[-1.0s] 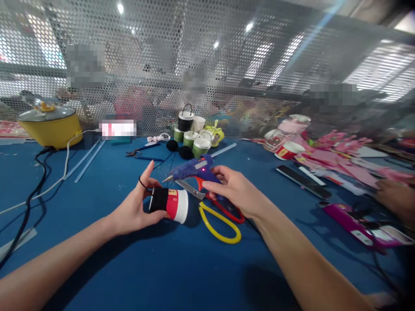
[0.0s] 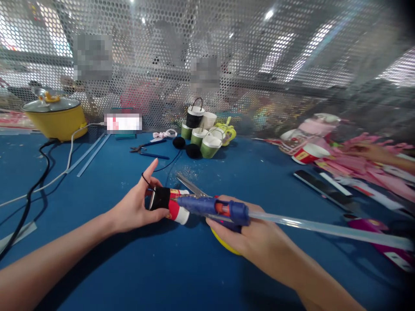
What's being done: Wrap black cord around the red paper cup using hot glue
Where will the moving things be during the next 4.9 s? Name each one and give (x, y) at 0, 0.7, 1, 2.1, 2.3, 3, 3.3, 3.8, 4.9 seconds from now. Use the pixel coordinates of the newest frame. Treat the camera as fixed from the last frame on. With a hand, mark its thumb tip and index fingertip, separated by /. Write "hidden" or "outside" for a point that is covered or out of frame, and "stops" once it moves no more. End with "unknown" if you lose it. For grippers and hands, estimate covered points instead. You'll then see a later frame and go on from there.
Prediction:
blue hot glue gun: (215, 208) (215, 216) (216, 219) (220, 217) (217, 221) (218, 222) (220, 218) (218, 205) (217, 220)
left hand: (167, 209)/(155, 160) (168, 209)/(156, 160) (169, 209)/(157, 159) (169, 214)/(161, 160) (170, 213)/(160, 160) (171, 213)/(160, 160) (169, 213)/(160, 159) (166, 217)/(164, 164) (170, 214)/(160, 160)
right hand: (213, 211)/(211, 221) (210, 219)/(216, 230) (210, 222)/(214, 230) (214, 222)/(209, 226) (213, 229)/(211, 227) (213, 228)/(217, 232) (217, 221)/(212, 227) (216, 210)/(210, 215) (216, 226)/(214, 231)

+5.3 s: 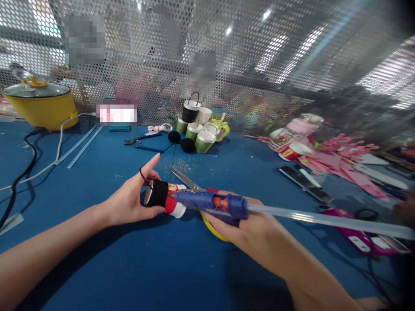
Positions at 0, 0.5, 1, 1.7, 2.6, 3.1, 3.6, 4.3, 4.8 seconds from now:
red paper cup wrapped in black cord: (165, 197) (167, 199) (166, 196) (167, 208) (174, 210) (175, 211) (175, 205) stops
blue hot glue gun: (214, 202) (210, 190) (208, 158) (211, 171) stops
black cord strand: (143, 175) (144, 179) (143, 176) (143, 178) (173, 172) stops
left hand: (163, 205)/(159, 152) (160, 209)/(160, 157) (161, 203)/(157, 153) (167, 207)/(159, 153) (167, 220)/(166, 162) (165, 219)/(169, 169) (171, 213)/(168, 168) (168, 208)/(167, 167) (168, 210)/(169, 167)
right hand: (213, 212)/(202, 213) (205, 199)/(200, 200) (205, 162)/(208, 173) (148, 189)/(149, 195) (174, 180)/(180, 184) (171, 183)/(177, 190) (175, 180)/(182, 187) stops

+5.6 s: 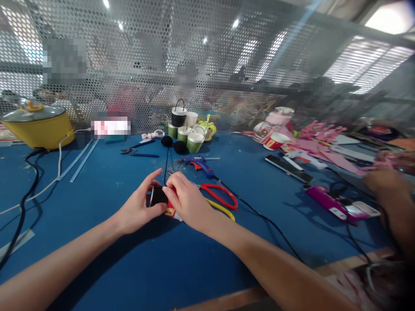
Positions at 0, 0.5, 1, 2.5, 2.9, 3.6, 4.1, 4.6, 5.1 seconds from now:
red paper cup wrapped in black cord: (165, 201) (173, 212) (170, 199) (161, 190) (162, 191) (164, 193) stops
blue hot glue gun: (198, 164) (198, 164) (198, 164) (199, 188) (199, 192) (203, 188) (205, 188) (204, 185) (205, 189)
black cord strand: (165, 174) (156, 175) (143, 181) (138, 178) (138, 179) (140, 180) stops
left hand: (166, 204)/(162, 171) (171, 214)/(173, 187) (168, 204)/(152, 157) (161, 195)/(144, 157) (162, 196)/(145, 157) (162, 200)/(152, 157) stops
right hand: (166, 187)/(169, 193) (144, 159)/(147, 160) (190, 153)/(189, 158) (200, 196)/(196, 205) (200, 201)/(196, 205) (203, 193)/(194, 198) (209, 197)/(196, 201) (202, 193)/(197, 198) (204, 197)/(197, 200)

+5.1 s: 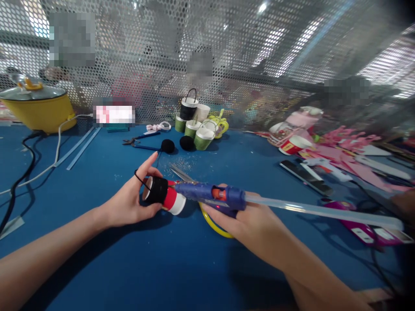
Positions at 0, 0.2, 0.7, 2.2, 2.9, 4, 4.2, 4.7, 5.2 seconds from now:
red paper cup wrapped in black cord: (165, 194) (164, 193) (163, 193) (165, 194) (155, 197) (175, 206) (176, 207) (174, 202) (170, 201)
blue hot glue gun: (213, 194) (212, 200) (212, 202) (206, 155) (207, 167) stops
black cord strand: (139, 178) (139, 176) (139, 176) (140, 177) (139, 177) (175, 170) (175, 170) (175, 171) (169, 172)
left hand: (161, 202)/(156, 152) (161, 200)/(155, 152) (161, 201)/(154, 151) (160, 200)/(157, 153) (162, 202)/(159, 153) (166, 215)/(170, 165) (166, 217)/(174, 170) (170, 213)/(167, 168) (169, 206)/(163, 164)
right hand: (211, 202)/(201, 205) (218, 210)/(201, 211) (218, 211)/(199, 211) (201, 163)/(206, 170) (143, 188)/(147, 193) (171, 175)/(182, 184) (171, 177)/(181, 186) (172, 179)/(181, 187) (169, 181)/(174, 187)

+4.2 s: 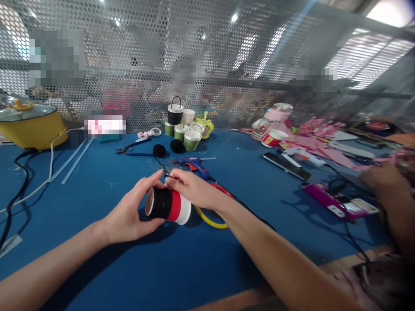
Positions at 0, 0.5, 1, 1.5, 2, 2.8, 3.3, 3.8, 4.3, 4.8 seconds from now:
red paper cup wrapped in black cord: (169, 205) (167, 202) (164, 201) (161, 201) (164, 201) (166, 202) (168, 201) (162, 192) (163, 194) (160, 203)
blue hot glue gun: (193, 164) (193, 164) (193, 164) (193, 164) (193, 164) (193, 164) (193, 164) (191, 158) (193, 150) (194, 171)
ball of black cord: (159, 150) (159, 150) (159, 150) (159, 150) (159, 150) (159, 150) (157, 143) (164, 135) stops
black cord strand: (165, 172) (166, 173) (160, 174) (159, 177) (164, 180) (138, 185) (141, 187) (130, 182) (132, 180) (134, 189)
left hand: (161, 216)/(163, 171) (164, 212)/(158, 171) (163, 205)/(155, 168) (162, 206)/(155, 167) (162, 208)/(157, 171) (163, 211)/(147, 159) (162, 210)/(146, 157) (158, 202)/(134, 149) (159, 204)/(141, 151) (157, 212)/(143, 162)
right hand: (163, 178)/(172, 186) (164, 181)/(173, 187) (161, 183)/(167, 188) (159, 185)/(167, 190) (157, 168)/(162, 172) (167, 147)/(162, 146) (165, 134)/(162, 129) (195, 163)/(198, 166) (198, 164)/(196, 156) (192, 186)/(190, 187)

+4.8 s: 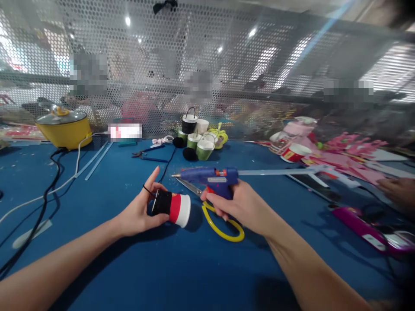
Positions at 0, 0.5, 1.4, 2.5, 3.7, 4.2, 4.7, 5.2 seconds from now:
blue hot glue gun: (211, 177) (201, 199) (200, 207) (198, 214) (200, 202) (198, 193) (199, 198) (198, 214)
left hand: (168, 216)/(158, 167) (166, 211)/(156, 167) (166, 212)/(156, 167) (166, 213)/(156, 167) (163, 217)/(161, 171) (162, 219)/(165, 174) (163, 219)/(164, 173) (164, 215)/(157, 168)
right hand: (204, 194)/(202, 195) (202, 209)/(201, 213) (200, 215)/(208, 221) (202, 219)/(211, 226) (204, 210)/(205, 217) (203, 205)/(201, 211) (204, 208)/(202, 213) (204, 222)/(208, 228)

